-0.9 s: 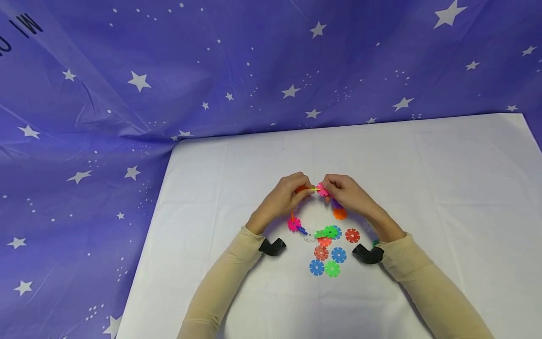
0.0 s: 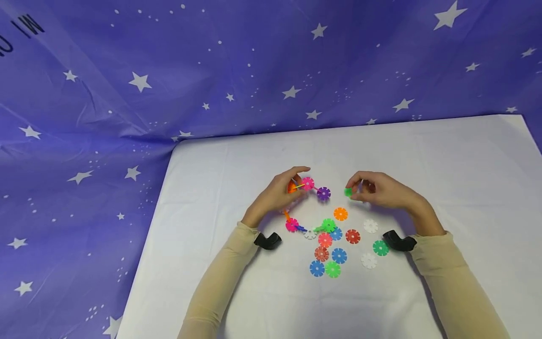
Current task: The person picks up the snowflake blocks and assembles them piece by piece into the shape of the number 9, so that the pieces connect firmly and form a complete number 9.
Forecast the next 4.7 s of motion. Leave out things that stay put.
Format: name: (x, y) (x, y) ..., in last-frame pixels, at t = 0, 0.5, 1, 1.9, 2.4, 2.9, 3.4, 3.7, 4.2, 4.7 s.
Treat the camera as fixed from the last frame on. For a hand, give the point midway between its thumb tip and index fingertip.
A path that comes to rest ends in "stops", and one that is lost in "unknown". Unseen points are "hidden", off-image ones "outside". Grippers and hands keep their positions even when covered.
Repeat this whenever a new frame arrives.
curved chain of snowflake blocks: (292, 225) (292, 227) (295, 234) (295, 234) (295, 234) (297, 236) (299, 238) (300, 239) (300, 238) (299, 234)
light green snowflake block: (348, 192) (352, 193) (347, 189) (328, 189) (324, 191) (323, 192) (322, 193) (322, 194) (323, 195) (308, 182)
left hand: (307, 182) (308, 189) (310, 194) (311, 191) (311, 189) (311, 189) (312, 190) (312, 192) (315, 191) (301, 181)
right hand: (348, 195) (350, 195) (346, 189) (328, 190) (324, 193) (323, 194) (321, 196) (322, 197) (323, 199) (343, 203)

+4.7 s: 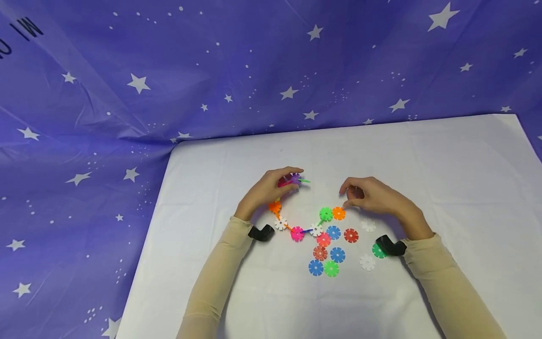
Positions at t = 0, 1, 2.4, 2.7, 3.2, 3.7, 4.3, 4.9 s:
curved chain of snowflake blocks: (297, 234) (306, 237) (317, 241) (318, 240) (313, 235) (302, 222) stops
light green snowflake block: (306, 182) (304, 182) (311, 188) (309, 187) (305, 184) (293, 175) (293, 179) (293, 179)
orange snowflake block: (339, 213) (341, 193) (321, 190) (320, 190) (315, 184) (303, 176) (301, 182) (301, 181)
left hand: (299, 181) (301, 185) (308, 190) (308, 190) (302, 186) (289, 178) (288, 182) (290, 182)
right hand: (341, 202) (342, 190) (319, 184) (319, 184) (328, 180) (347, 175) (357, 183) (366, 221)

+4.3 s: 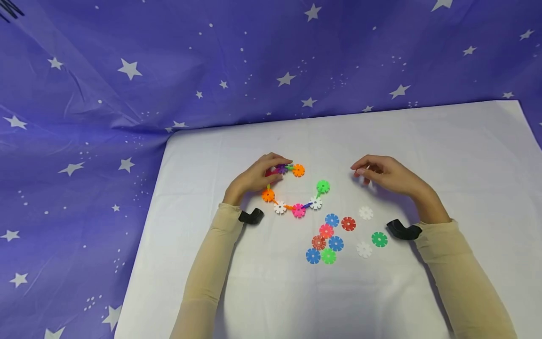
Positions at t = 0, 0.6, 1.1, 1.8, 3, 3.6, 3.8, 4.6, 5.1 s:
white snowflake block: (366, 213) (366, 213) (366, 213) (366, 209) (315, 170) stops
left hand: (285, 171) (288, 171) (293, 171) (301, 173) stops
right hand: (356, 172) (364, 209) (364, 214) (364, 212) (313, 171) (314, 168) (315, 167) (315, 171) (317, 172)

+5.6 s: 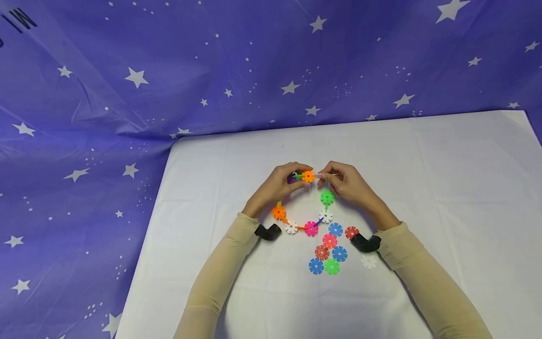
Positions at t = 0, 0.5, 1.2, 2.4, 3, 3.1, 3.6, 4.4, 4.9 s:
curved chain of snowflake blocks: (311, 228) (311, 226) (312, 220) (308, 220) (308, 221) (308, 221) (312, 218) (321, 218) (323, 217)
orange snowflake block: (308, 176) (301, 176) (299, 182) stops
white snowflake block: (318, 175) (310, 175) (309, 181) stops
right hand: (320, 178) (332, 186) (327, 189) (323, 187) (323, 188) (322, 189) (322, 186) stops

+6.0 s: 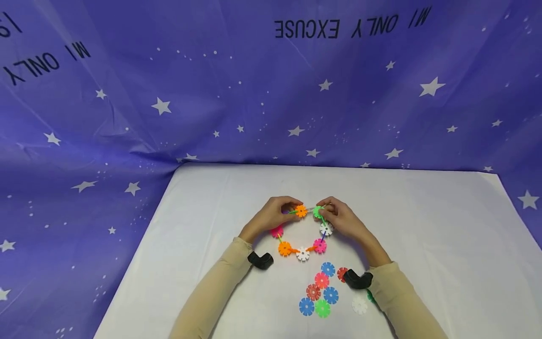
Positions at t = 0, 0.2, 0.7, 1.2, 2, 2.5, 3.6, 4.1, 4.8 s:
curved chain of snowflake blocks: (319, 246) (320, 245) (319, 247) (320, 252) (320, 254) (318, 256) (318, 260) (315, 259) (312, 259)
left hand: (300, 213) (300, 213) (299, 211) (302, 213) (300, 209) (300, 212) (282, 224) (284, 220) (287, 221)
right hand: (317, 210) (319, 209) (311, 212) (313, 215) (314, 215) (312, 217) (304, 211) (295, 215) (293, 218)

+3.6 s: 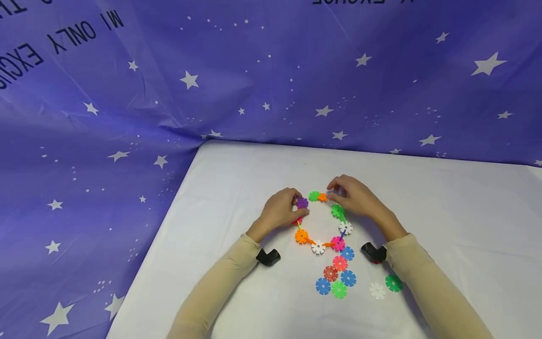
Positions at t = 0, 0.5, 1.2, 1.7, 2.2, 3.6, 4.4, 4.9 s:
left hand: (303, 206) (306, 202) (308, 203) (307, 202) (329, 202) (327, 205) stops
right hand: (327, 195) (317, 198) (314, 200) (336, 196) (342, 212) (333, 213) (335, 211) (330, 210)

